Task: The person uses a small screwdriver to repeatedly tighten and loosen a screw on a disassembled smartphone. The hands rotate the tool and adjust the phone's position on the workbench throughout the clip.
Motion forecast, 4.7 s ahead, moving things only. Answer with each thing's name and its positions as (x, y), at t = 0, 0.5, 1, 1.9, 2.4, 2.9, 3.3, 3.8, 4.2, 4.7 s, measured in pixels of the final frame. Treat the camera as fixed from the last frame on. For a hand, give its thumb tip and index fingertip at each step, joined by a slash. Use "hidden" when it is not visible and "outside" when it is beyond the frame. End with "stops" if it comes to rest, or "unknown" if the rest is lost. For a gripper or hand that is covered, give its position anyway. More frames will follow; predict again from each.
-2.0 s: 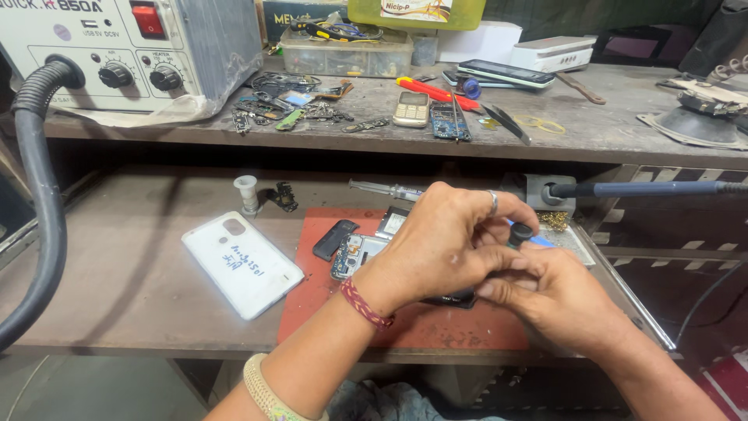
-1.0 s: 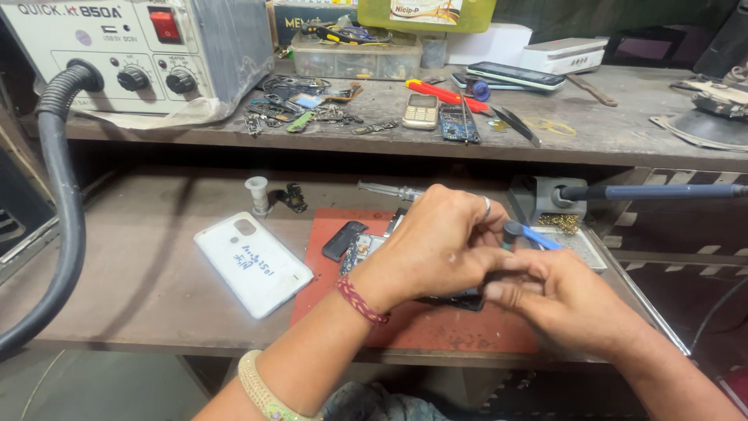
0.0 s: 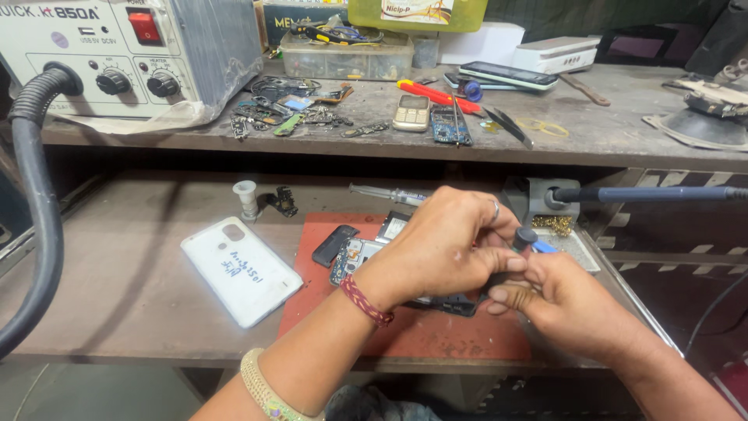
small black and teal screwdriver: (506, 264) (513, 247) (504, 272) (495, 265) (503, 269) (504, 261) (494, 267) (504, 256) (494, 264) (496, 259)
left hand: (516, 261)/(495, 254) (526, 264)/(489, 244) (509, 252)/(550, 239) (503, 255)/(542, 228) (535, 277)/(508, 242) (529, 270)/(548, 238) (497, 244)/(527, 229) (526, 267)/(523, 234) (504, 260)/(512, 239) (520, 290)/(495, 256)
right hand: (497, 293)/(481, 281) (486, 286)/(482, 283) (485, 300)/(479, 299) (485, 294)/(476, 288) (483, 299)/(477, 299) (489, 293)/(480, 288) (494, 295)/(480, 291) (486, 298)/(476, 290) (496, 289)/(475, 280) (487, 303)/(497, 303)

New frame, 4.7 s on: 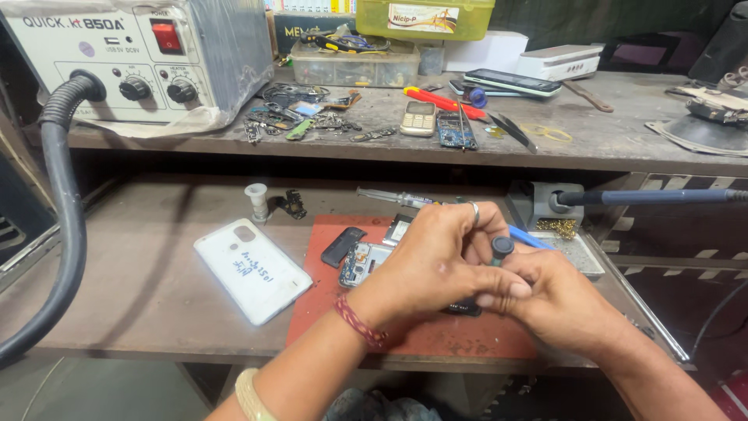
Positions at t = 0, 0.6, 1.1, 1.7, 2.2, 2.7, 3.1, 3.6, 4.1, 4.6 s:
small black and teal screwdriver: (496, 262) (484, 252) (494, 247) (518, 257) (498, 265) (496, 255) (499, 262) (489, 254) (495, 254) (493, 270)
left hand: (519, 291)/(494, 258) (499, 268)/(463, 253) (512, 263)/(505, 245) (519, 270)/(514, 244) (504, 261)/(515, 250) (515, 275)/(469, 251) (503, 257)/(521, 239) (511, 284)/(468, 254) (523, 291)/(468, 258) (501, 245)/(522, 232)
right hand: (486, 305)/(497, 305) (478, 289)/(481, 291) (484, 290)/(472, 283) (493, 297)/(486, 294) (494, 292)/(474, 276) (479, 294)/(494, 295) (494, 292)/(478, 286) (493, 289)/(484, 293) (484, 288)/(514, 297) (492, 291)/(474, 288)

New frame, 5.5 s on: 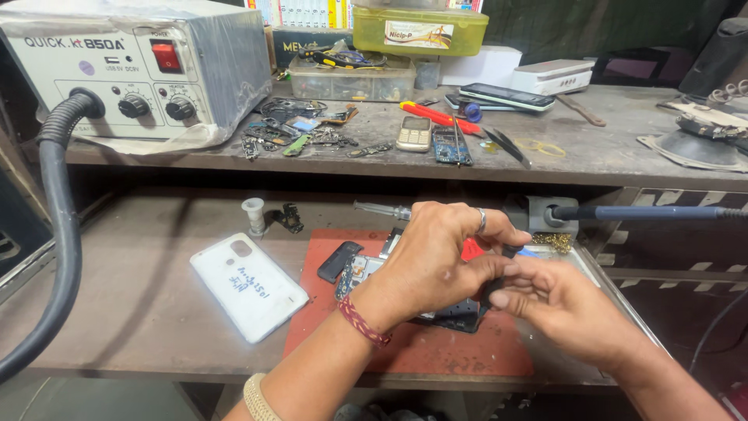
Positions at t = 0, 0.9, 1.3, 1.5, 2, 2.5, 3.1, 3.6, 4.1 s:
left hand: (512, 265)/(520, 238) (513, 261)/(518, 231) (500, 255)/(510, 231) (505, 259)/(510, 227) (515, 269)/(534, 240) (521, 269)/(510, 233) (511, 267)/(496, 232) (503, 274)/(528, 238) (529, 290)/(527, 243)
right hand: (494, 301)/(477, 284) (485, 305)/(477, 274) (487, 297)/(468, 251) (493, 297)/(475, 254) (505, 296)/(489, 290) (488, 303)/(471, 285) (487, 302)/(470, 276) (489, 300)/(473, 299) (485, 306)/(493, 299)

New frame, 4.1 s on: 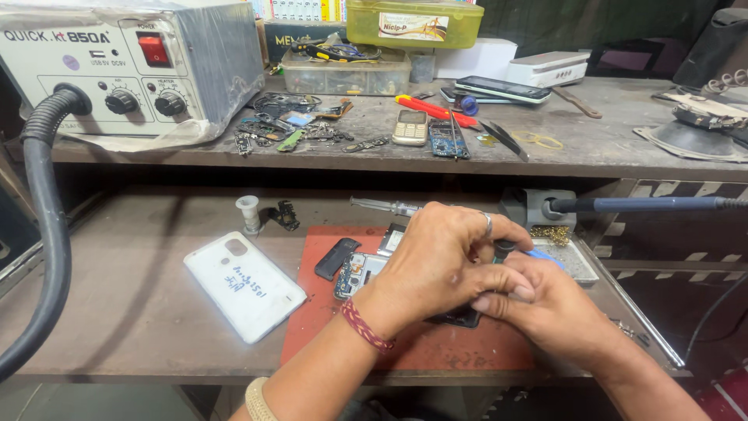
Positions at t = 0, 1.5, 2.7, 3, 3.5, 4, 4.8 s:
small black and teal screwdriver: (497, 262) (487, 277) (493, 279) (495, 270) (490, 278) (487, 266) (485, 267)
left hand: (525, 286)/(523, 239) (500, 273)/(531, 240) (488, 280)/(524, 243) (502, 273)/(512, 237) (503, 276)/(513, 267) (523, 292)/(462, 269) (452, 314)/(468, 272)
right hand: (481, 302)/(489, 295) (490, 294)/(469, 273) (492, 300)/(478, 292) (487, 301)/(475, 287) (493, 295)/(470, 252) (500, 303)/(486, 297) (493, 294)/(487, 259)

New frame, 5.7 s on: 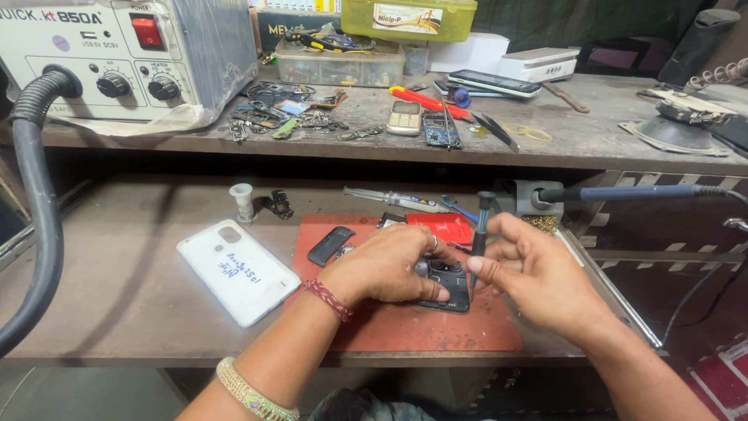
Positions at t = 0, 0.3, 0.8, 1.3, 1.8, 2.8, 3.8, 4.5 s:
small black and teal screwdriver: (480, 236) (478, 243) (482, 247) (480, 259) (488, 268) (501, 252) (486, 249) (505, 252)
left hand: (443, 301)/(459, 264) (440, 303)/(454, 262) (439, 303)/(453, 263) (462, 286)/(464, 240) (489, 259)/(510, 242) (513, 260)/(510, 231) (519, 277)/(467, 240) (527, 270)/(512, 232)
right hand: (473, 262)/(472, 243) (470, 270)/(472, 254) (468, 274)/(465, 253) (471, 288)/(468, 263) (487, 293)/(459, 268) (479, 288)/(464, 274) (477, 287)/(482, 292) (475, 297)/(472, 295)

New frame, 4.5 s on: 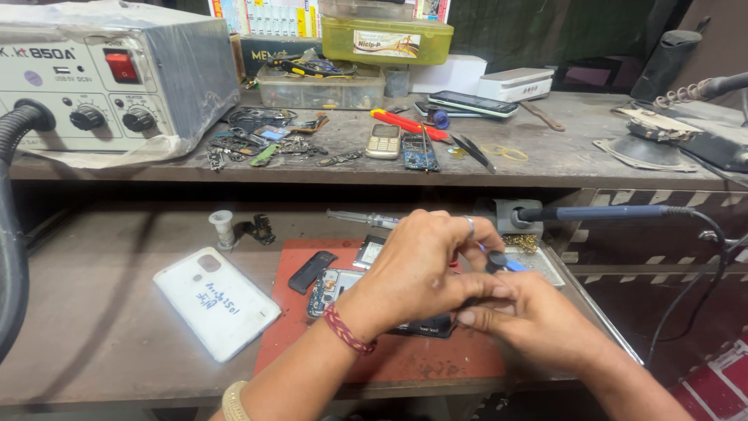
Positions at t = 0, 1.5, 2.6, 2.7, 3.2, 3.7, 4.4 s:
small black and teal screwdriver: (489, 274) (442, 272) hidden hidden hidden hidden hidden
disassembled black smartphone: (382, 304) (380, 307) (382, 311) (382, 312) (382, 323) (375, 323) (372, 324)
left hand: (509, 293)/(493, 255) (388, 282)/(397, 276) (390, 278)/(411, 279) (393, 278)/(410, 277) (396, 292)/(394, 290) (390, 287)/(393, 284) (384, 284)/(395, 281)
right hand: (463, 319)/(460, 317) (458, 276)/(457, 267) (424, 291)/(412, 284) (424, 293)/(411, 284) (416, 311)/(408, 304) (408, 328)/(396, 321) (401, 340)/(389, 337)

